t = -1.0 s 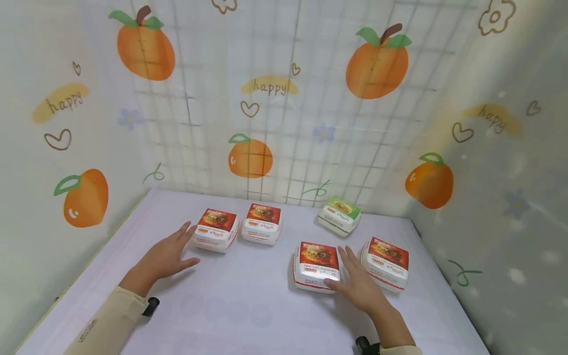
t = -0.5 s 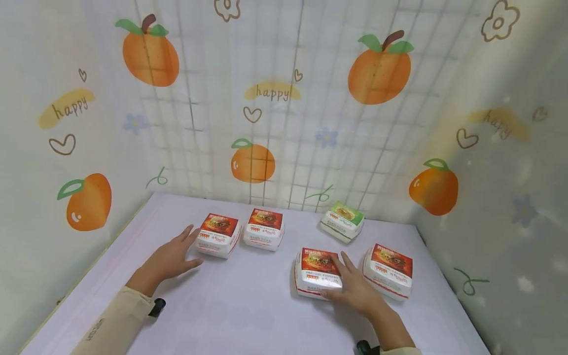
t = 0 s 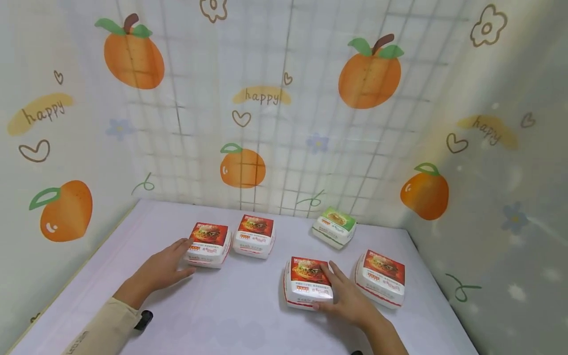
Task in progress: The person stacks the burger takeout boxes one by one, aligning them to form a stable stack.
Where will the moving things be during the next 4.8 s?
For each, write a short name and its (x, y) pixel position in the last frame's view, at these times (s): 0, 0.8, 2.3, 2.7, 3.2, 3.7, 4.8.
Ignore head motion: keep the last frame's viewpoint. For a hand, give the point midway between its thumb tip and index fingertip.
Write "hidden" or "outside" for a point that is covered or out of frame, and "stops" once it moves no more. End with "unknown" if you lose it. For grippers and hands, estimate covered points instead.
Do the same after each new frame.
red and white burger box: (208, 245) (209, 245) (208, 241) (204, 227) (223, 225) (238, 233) (263, 249)
red and white burger box: (309, 282) (298, 280) (291, 278) (289, 278) (287, 281) (285, 280) (287, 293)
left hand: (215, 252) (221, 241) (221, 235) (216, 226) (234, 221) (246, 226) (271, 240)
right hand: (333, 278) (321, 274) (319, 269) (314, 271) (316, 270) (312, 270) (314, 265)

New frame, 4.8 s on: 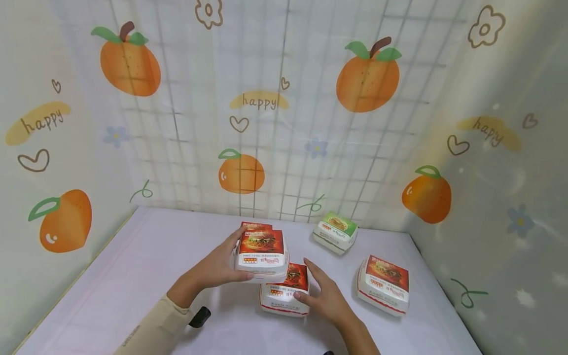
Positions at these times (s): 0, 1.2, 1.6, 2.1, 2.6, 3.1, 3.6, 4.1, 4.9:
red and white burger box: (262, 255) (282, 261) (285, 264) (287, 266) (290, 268) stops
left hand: (270, 246) (289, 251) (292, 255) (295, 261) (298, 263) (299, 266) (298, 266) (297, 266) (289, 264)
right hand: (315, 271) (318, 266) (321, 270) (325, 271) (326, 273) stops

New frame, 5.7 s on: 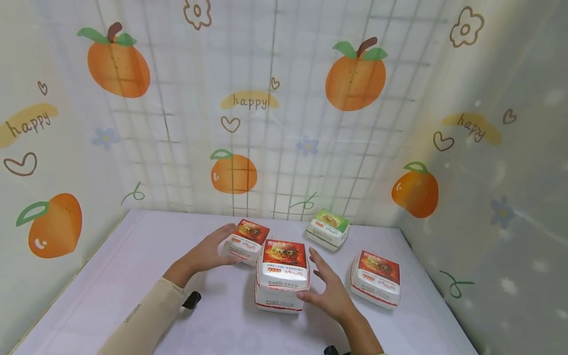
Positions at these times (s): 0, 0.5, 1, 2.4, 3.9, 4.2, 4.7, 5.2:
red and white burger box: (248, 242) (248, 241) (247, 241) (247, 240) (243, 225) (243, 219) (246, 211) (255, 209)
left hand: (260, 240) (266, 234) (265, 238) (259, 236) (253, 223) (251, 216) (255, 210) (263, 208)
right hand: (319, 265) (319, 266) (320, 267) (318, 265) (325, 256) (326, 251) (327, 246) (327, 242)

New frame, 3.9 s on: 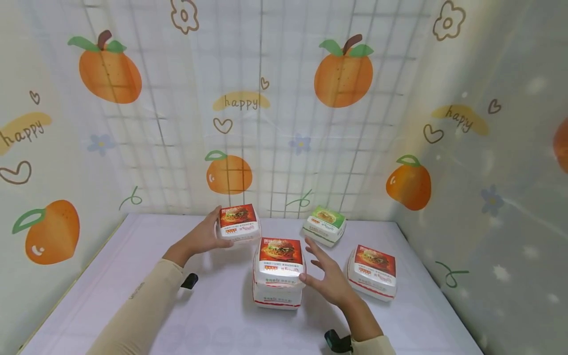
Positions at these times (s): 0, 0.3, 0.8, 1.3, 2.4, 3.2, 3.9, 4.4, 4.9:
red and white burger box: (239, 224) (238, 218) (240, 210) (249, 208) (272, 218) (279, 225) (282, 229) (282, 231) (282, 236)
left hand: (249, 222) (246, 215) (250, 209) (257, 207) (277, 213) (283, 217) (284, 225) (286, 228) (286, 231)
right hand: (319, 251) (320, 247) (321, 242) (320, 237) (317, 232) (317, 230) (321, 232) (322, 236) (322, 240)

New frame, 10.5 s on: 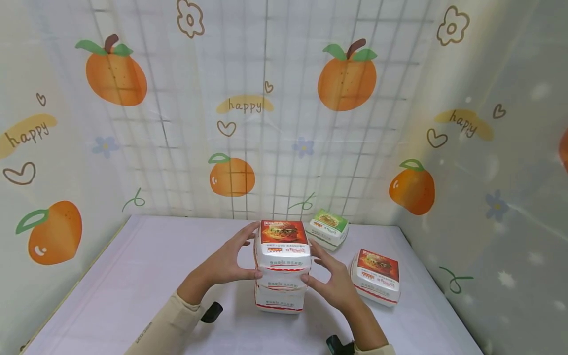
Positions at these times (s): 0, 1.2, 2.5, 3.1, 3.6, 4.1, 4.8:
red and white burger box: (375, 276) (375, 276) (368, 275) (360, 269) (351, 271) (351, 268) (362, 238)
right hand: (322, 253) (377, 248) (388, 270) (377, 265) (373, 268) (373, 263) (386, 241)

